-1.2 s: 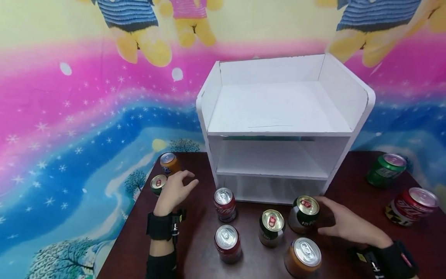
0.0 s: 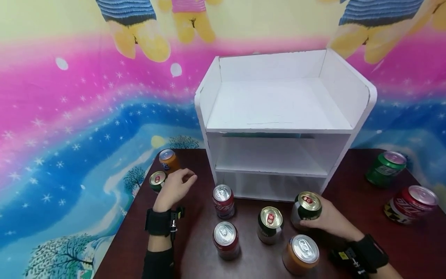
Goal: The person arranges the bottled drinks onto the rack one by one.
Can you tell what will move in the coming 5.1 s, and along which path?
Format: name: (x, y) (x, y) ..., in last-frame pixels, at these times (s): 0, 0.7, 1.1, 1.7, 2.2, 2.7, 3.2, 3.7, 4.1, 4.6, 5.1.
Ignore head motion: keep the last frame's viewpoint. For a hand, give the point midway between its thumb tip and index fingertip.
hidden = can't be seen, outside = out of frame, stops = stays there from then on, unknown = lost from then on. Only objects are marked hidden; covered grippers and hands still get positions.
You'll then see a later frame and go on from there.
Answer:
green and gold kvass can: (305, 211) (322, 195) (326, 181) (317, 150) (320, 122) (319, 105) (311, 96) (306, 92) (299, 92) (285, 93) (276, 93)
right hand: (303, 209) (318, 194) (319, 182) (309, 149) (310, 121) (312, 95) (309, 84) (303, 87) (294, 95) (282, 97) (273, 98)

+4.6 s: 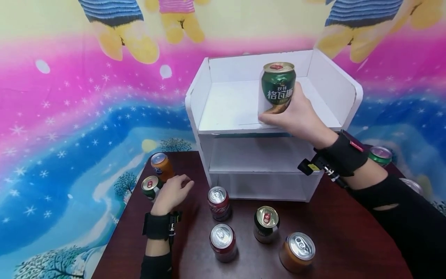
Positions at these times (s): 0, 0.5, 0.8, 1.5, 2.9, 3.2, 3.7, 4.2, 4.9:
green and gold kvass can: (277, 93) (268, 94) (259, 95) (242, 95) (224, 97) (223, 97) (220, 98) (217, 97) (215, 97)
right hand: (273, 97) (265, 98) (256, 99) (237, 103) (222, 106) (223, 108) (223, 108) (221, 109) (220, 109)

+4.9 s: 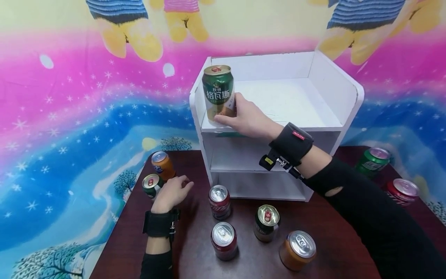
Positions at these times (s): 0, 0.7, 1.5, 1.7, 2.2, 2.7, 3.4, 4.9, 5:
left hand: (194, 184) (193, 184) (193, 184) (194, 184) (197, 184) (196, 185) (204, 201) (234, 246) (234, 246)
right hand: (223, 108) (218, 111) (217, 111) (217, 110) (236, 117) (287, 140) (317, 188) (319, 196) (319, 195)

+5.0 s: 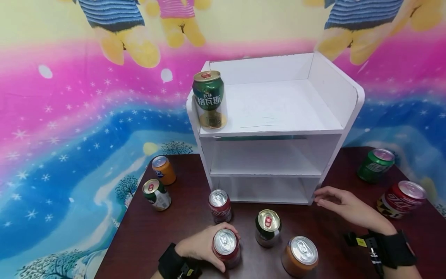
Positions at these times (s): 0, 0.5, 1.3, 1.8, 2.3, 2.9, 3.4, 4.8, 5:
red Coca-Cola can: (227, 248) (230, 245) (233, 201) (241, 163) (260, 119) (260, 104) (260, 99) (257, 96) (257, 95)
left hand: (234, 251) (238, 247) (241, 196) (248, 151) (268, 105) (269, 87) (267, 79) (262, 91) (261, 92)

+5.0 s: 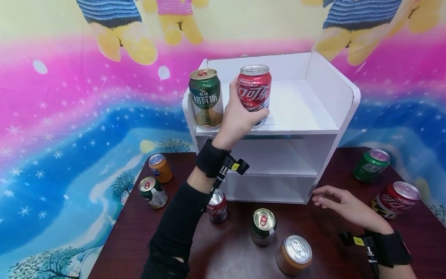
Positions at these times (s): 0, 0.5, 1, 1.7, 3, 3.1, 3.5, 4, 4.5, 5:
left hand: (258, 92) (258, 90) (256, 92) (259, 89) (256, 90) (254, 92) (249, 103) (244, 143) (231, 182) (218, 189)

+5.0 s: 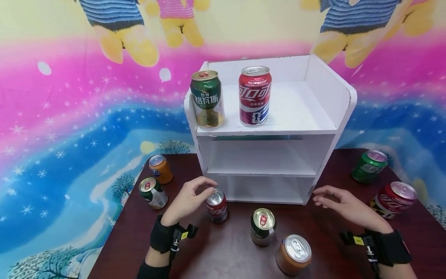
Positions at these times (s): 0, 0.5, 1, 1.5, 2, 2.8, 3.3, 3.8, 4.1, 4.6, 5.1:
red Coca-Cola can: (217, 206) (217, 206) (217, 206) (217, 204) (218, 204) (217, 203) (217, 198) (227, 182) (239, 171) (278, 155) (303, 125)
left hand: (218, 189) (219, 191) (221, 200) (225, 199) (223, 196) (223, 197) (224, 193) (236, 173) (249, 161) (290, 142) (321, 106)

